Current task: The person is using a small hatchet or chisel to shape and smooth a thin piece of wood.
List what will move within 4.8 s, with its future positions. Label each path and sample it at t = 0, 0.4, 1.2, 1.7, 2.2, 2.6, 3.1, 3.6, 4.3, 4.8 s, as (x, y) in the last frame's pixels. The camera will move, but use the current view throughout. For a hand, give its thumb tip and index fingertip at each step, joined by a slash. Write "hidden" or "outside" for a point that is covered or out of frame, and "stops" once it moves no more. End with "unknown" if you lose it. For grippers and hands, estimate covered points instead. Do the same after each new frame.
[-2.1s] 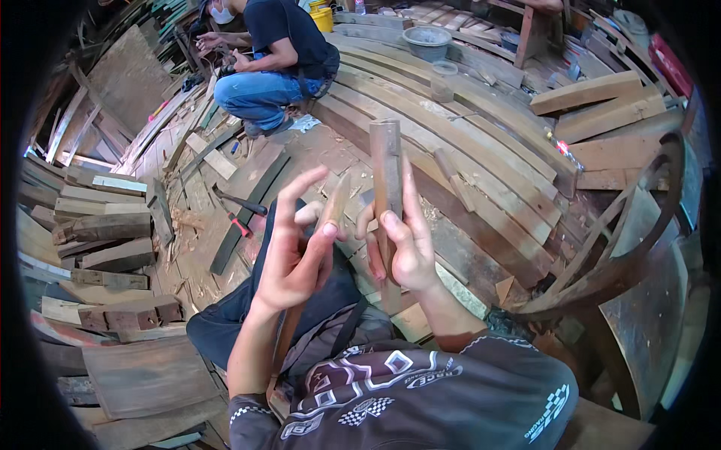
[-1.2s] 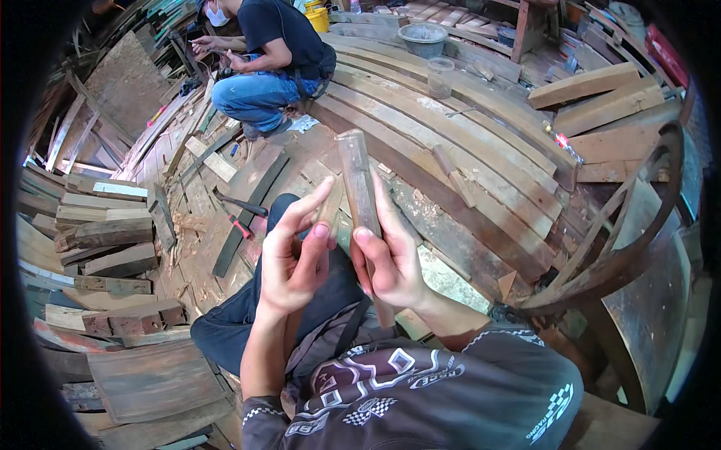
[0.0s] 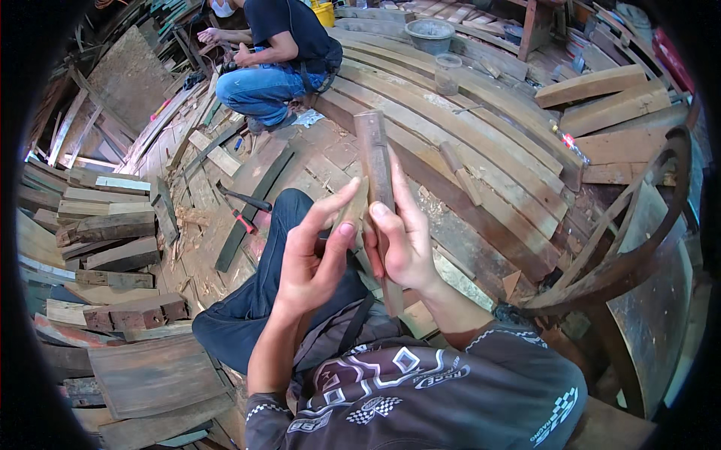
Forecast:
thin wooden stick with pointed tip: (354, 210) (351, 204) (334, 203) (338, 207) (319, 194) (318, 198) (329, 205) (327, 197) (329, 199) (317, 197)
long flat wooden sanding block: (381, 197) (377, 198) (371, 212) (371, 204) (360, 200) (359, 204) (365, 197) (361, 194) (360, 191) (357, 207)
left hand: (345, 225)/(345, 183) (343, 223)/(345, 184) (324, 219)/(326, 182) (329, 220)/(329, 182) (315, 211)/(314, 169) (314, 214)/(315, 174) (325, 217)/(325, 179) (317, 209)/(318, 168) (322, 212)/(322, 172) (314, 214)/(313, 172)
right hand: (374, 211)/(385, 155) (374, 211)/(384, 154) (372, 228)/(373, 170) (369, 218)/(368, 160) (355, 217)/(355, 154) (361, 215)/(359, 155) (363, 208)/(358, 150) (358, 209)/(360, 146) (359, 205)/(363, 142) (354, 224)/(355, 163)

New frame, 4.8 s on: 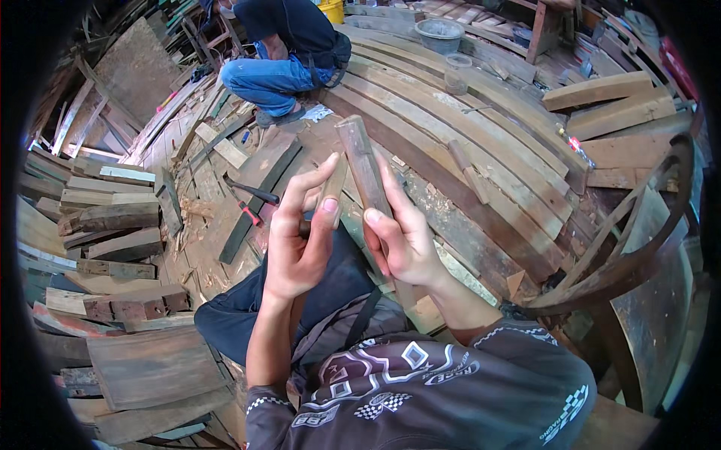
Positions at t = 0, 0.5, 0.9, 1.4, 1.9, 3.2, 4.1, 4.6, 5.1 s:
thin wooden stick with pointed tip: (333, 186) (350, 182) (364, 169) (387, 178) (384, 170) (366, 154) (397, 192) stops
long flat wooden sanding block: (373, 197) (379, 177) (396, 179) (412, 181) (411, 186) (397, 188) (475, 174) stops
left hand: (330, 202)/(330, 161) (344, 196)/(344, 162) (361, 183)/(361, 151) (381, 190)/(382, 159) (381, 187)/(382, 158) (365, 174)/(363, 147) (393, 201)/(397, 173) (396, 206)/(400, 174) (398, 206)/(400, 177)
right hand: (370, 214)/(372, 153) (376, 187)/(381, 131) (393, 190)/(400, 138) (409, 186)/(416, 141) (411, 189)/(420, 142) (395, 195)/(403, 148) (459, 180)/(470, 130) (459, 180)/(473, 126) (460, 179)/(475, 127)

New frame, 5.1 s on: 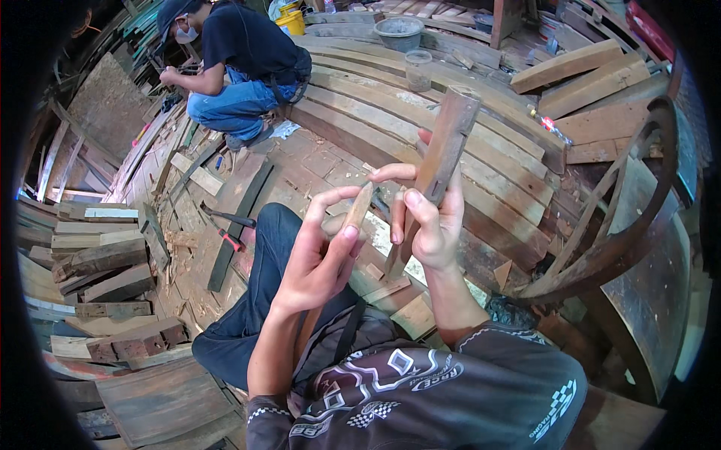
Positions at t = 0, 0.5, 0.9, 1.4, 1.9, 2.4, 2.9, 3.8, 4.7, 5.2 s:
thin wooden stick with pointed tip: (356, 213) (357, 213) (355, 218) (359, 225) (349, 234) (317, 171) (322, 178) (343, 179) (338, 178) (344, 176)
long flat wooden sanding block: (434, 178) (440, 177) (423, 181) (419, 182) (407, 181) (355, 219) (347, 212) (368, 198) (368, 194) (372, 185)
left hand: (352, 225)/(353, 193) (347, 219)/(359, 201) (360, 226)/(357, 223) (367, 235)/(352, 219) (342, 231)/(367, 245) (315, 181)/(331, 186) (318, 183)/(318, 183) (329, 189)/(329, 172) (330, 194)/(327, 180) (340, 190)/(334, 178)
right hand: (413, 188)/(426, 128) (424, 178)/(437, 128) (403, 185)/(418, 136) (388, 194)/(406, 140) (397, 186)/(395, 140) (357, 231)/(362, 179) (356, 226)/(363, 171) (366, 209)/(375, 155) (370, 202)/(374, 149) (372, 190)/(382, 136)

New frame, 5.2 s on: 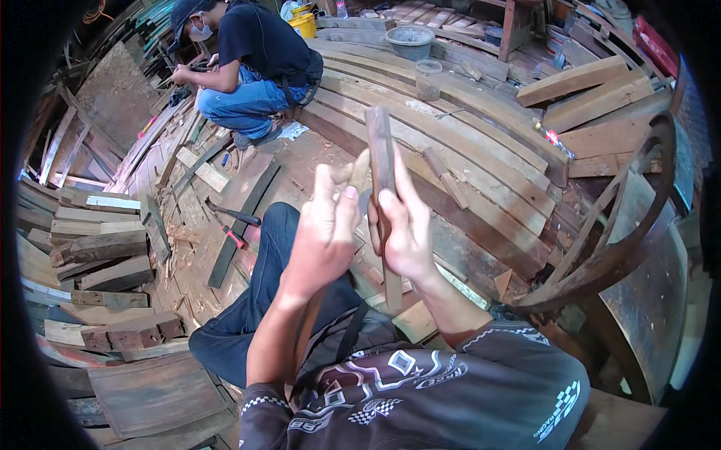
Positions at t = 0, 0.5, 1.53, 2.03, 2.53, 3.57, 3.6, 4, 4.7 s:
right hand: (385, 192)/(396, 141) (390, 193)/(392, 149) (392, 198)/(403, 148) (384, 204)/(397, 154) (383, 201)/(396, 150) (386, 199)/(388, 151) (386, 204)/(387, 154) (381, 195)/(385, 148) (384, 185)/(385, 139)

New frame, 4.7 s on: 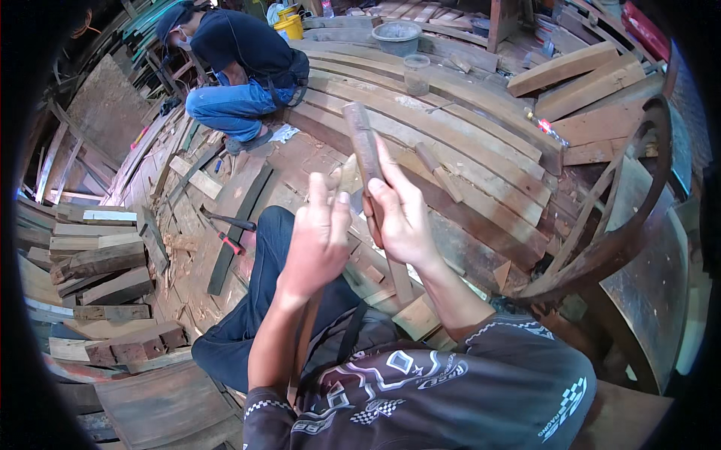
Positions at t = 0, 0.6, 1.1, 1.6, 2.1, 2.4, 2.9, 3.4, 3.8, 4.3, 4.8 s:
thin wooden stick with pointed tip: (347, 181) (334, 178) (335, 176) (332, 181) (342, 185) (340, 188) (344, 193) (348, 194) (347, 193) (337, 191) (331, 187)
long flat wooden sanding block: (373, 181) (363, 189) (363, 184) (362, 192) (374, 180) (407, 168) (409, 168) (412, 166) (403, 173) (365, 207) (357, 200)
left hand: (343, 195)/(334, 175) (331, 194)/(321, 171) (331, 190)/(323, 171) (329, 196)/(321, 176) (335, 202)/(333, 187) (332, 203)/(332, 190) (336, 207)/(334, 191) (336, 207)/(338, 188) (336, 206)/(338, 185) (327, 204)/(331, 174) (321, 203)/(324, 175)
right hand: (376, 181)/(375, 134) (364, 191)/(365, 145) (364, 187)/(365, 139) (363, 192)/(363, 147) (374, 175)/(375, 134) (401, 167)/(403, 127) (397, 175)/(404, 127) (397, 173)/(409, 120) (391, 181)/(412, 121) (362, 218)/(378, 161) (356, 213)/(364, 162)

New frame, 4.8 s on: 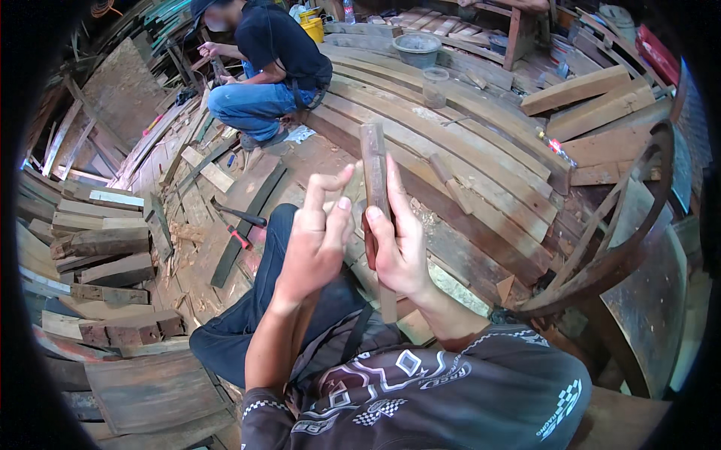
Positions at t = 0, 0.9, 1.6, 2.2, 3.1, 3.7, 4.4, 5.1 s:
thin wooden stick with pointed tip: (354, 188) (351, 182) (348, 178) (349, 180) (341, 187) (343, 187) (338, 184) (348, 173)
long flat wooden sanding block: (377, 202) (374, 189) (371, 194) (373, 190) (364, 201) (365, 203) (362, 197) (375, 196)
left hand: (344, 202)/(347, 176) (345, 197)/(348, 169) (337, 191)/(341, 167) (338, 191)/(343, 167) (331, 198)/(334, 174) (334, 197)/(337, 174) (330, 196)/(331, 173) (342, 184)/(344, 162)
right hand: (376, 214)/(386, 167) (369, 196)/(381, 148) (366, 201)/(380, 151) (367, 200)/(378, 153) (358, 207)/(370, 159) (359, 207)/(374, 158) (357, 200)/(368, 152) (369, 201)/(381, 151)

